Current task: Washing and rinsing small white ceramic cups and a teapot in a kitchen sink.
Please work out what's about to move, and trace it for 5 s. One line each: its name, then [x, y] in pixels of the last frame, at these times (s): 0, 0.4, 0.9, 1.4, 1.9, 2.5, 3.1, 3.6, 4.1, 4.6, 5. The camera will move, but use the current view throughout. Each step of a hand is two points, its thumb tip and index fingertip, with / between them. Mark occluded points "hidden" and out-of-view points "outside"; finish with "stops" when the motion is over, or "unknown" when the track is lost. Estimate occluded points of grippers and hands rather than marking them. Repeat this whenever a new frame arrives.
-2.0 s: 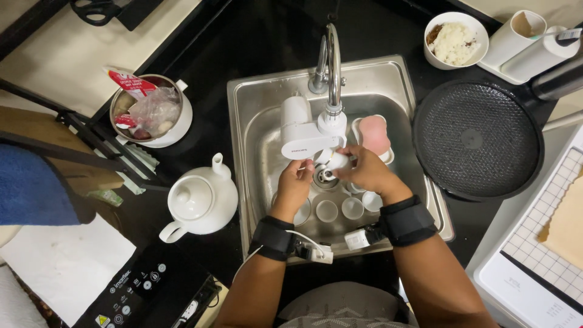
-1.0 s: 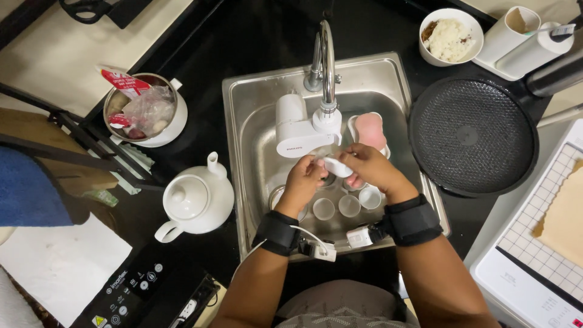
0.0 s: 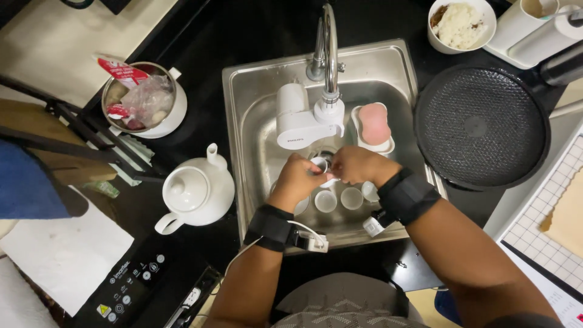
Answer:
small white ceramic cup: [319, 166] [305, 162] [286, 158] stops
left hand: [330, 178]/[315, 174] [315, 168]/[300, 156] [293, 167]/[272, 153] [301, 172]/[282, 163] [315, 154]/[317, 135] [319, 154]/[319, 149] [317, 160]/[318, 154] [320, 162]/[317, 150] [321, 163]/[318, 155] [322, 148]/[325, 142] [322, 157]/[319, 145]
right hand: [338, 175]/[339, 178] [327, 177]/[331, 169] [324, 179]/[327, 174] [326, 176]/[326, 170] [327, 163]/[319, 146] [330, 168]/[320, 157] [332, 169]/[322, 152] [331, 169]/[321, 153] [338, 164]/[332, 147] [333, 156]/[329, 141] [331, 161]/[328, 151]

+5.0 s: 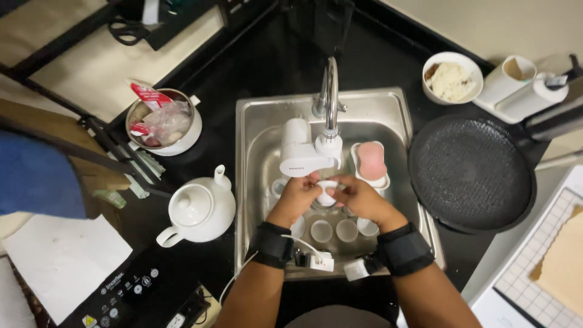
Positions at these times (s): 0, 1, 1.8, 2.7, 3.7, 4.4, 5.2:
small white ceramic cup: [327, 192] [334, 178] [342, 184] [324, 177] [331, 176] [332, 179] [332, 186]
left hand: [321, 188]/[318, 177] [318, 206]/[313, 196] [334, 190]/[335, 172] [322, 168]/[324, 158] [321, 167]/[322, 158] [322, 169]/[329, 167] [325, 178]/[327, 186]
right hand: [328, 192]/[327, 183] [331, 185]/[336, 175] [338, 199]/[339, 191] [337, 196]/[325, 174] [337, 175]/[335, 166] [342, 174]/[337, 170] [335, 183]/[330, 172]

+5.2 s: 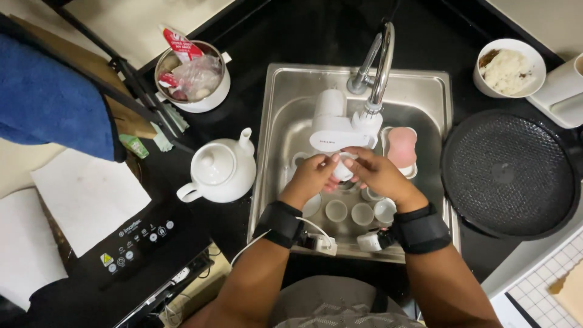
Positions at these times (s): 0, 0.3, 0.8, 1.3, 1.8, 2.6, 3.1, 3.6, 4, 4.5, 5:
small white ceramic cup: [343, 168] [326, 185] [310, 194] [306, 202] [301, 200] [297, 200] [302, 201] stops
white teapot lid: [213, 164] [213, 164] [213, 164] [213, 164] [213, 164] [215, 160] [307, 174] [347, 158] stops
left hand: [337, 158]/[337, 167] [327, 179]/[317, 189] [296, 194]/[286, 185] [286, 201]/[279, 193] [265, 195]/[260, 186] [214, 161]/[202, 152] [305, 171]/[294, 166] [350, 150]/[350, 144] [342, 155]/[347, 146] [332, 159]/[337, 146] [337, 155]/[342, 147]
right hand: [347, 164]/[344, 153] [331, 183]/[323, 172] [325, 200]/[319, 197] [320, 205]/[313, 202] [315, 212]/[292, 199] [294, 205]/[285, 191] [321, 188]/[318, 174] [362, 168]/[368, 141] [356, 168]/[359, 150] [347, 174]/[346, 149] [351, 170]/[348, 144]

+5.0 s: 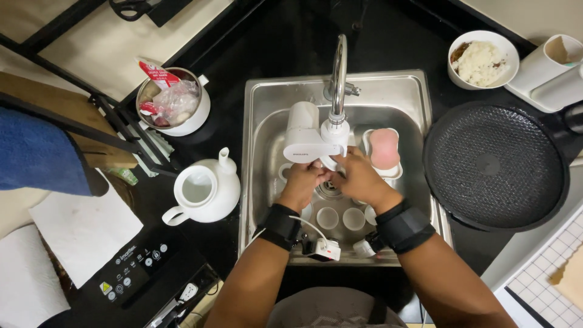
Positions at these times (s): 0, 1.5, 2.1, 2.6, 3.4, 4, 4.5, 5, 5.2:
white teapot lid: [329, 163] [324, 178] [304, 212] [289, 208] [274, 206] [241, 229] [232, 228] [220, 219] [219, 218]
white ceramic teapot: [208, 190] [208, 190] [208, 190] [208, 190] [208, 190] [212, 186] [218, 180] [207, 167] [215, 163]
left hand: [321, 162]/[326, 154] [318, 173]/[320, 166] [280, 193]/[279, 189] [250, 201]/[249, 199] [199, 216]/[190, 224] [185, 205]/[193, 211] [202, 203]/[211, 209] [201, 196]/[209, 208] [206, 190]/[216, 203]
right hand: [332, 178]/[326, 152] [321, 182]/[316, 165] [304, 219]/[296, 206] [299, 213]/[291, 205] [279, 207]/[274, 199] [248, 232]/[236, 225] [237, 232]/[225, 227] [230, 222]/[214, 211] [241, 225]/[232, 214]

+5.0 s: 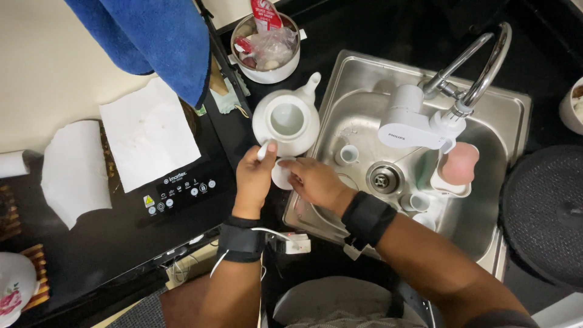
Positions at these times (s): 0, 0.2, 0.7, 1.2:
white ceramic teapot: [286, 122] [296, 120] [335, 136] [380, 169]
left hand: [274, 146]/[274, 161] [282, 142]/[283, 159] [319, 143]/[319, 157] [364, 162]/[356, 174]
right hand: [292, 181]/[281, 165] [304, 187]/[297, 174] [359, 192]/[354, 181] [405, 197]/[398, 184]

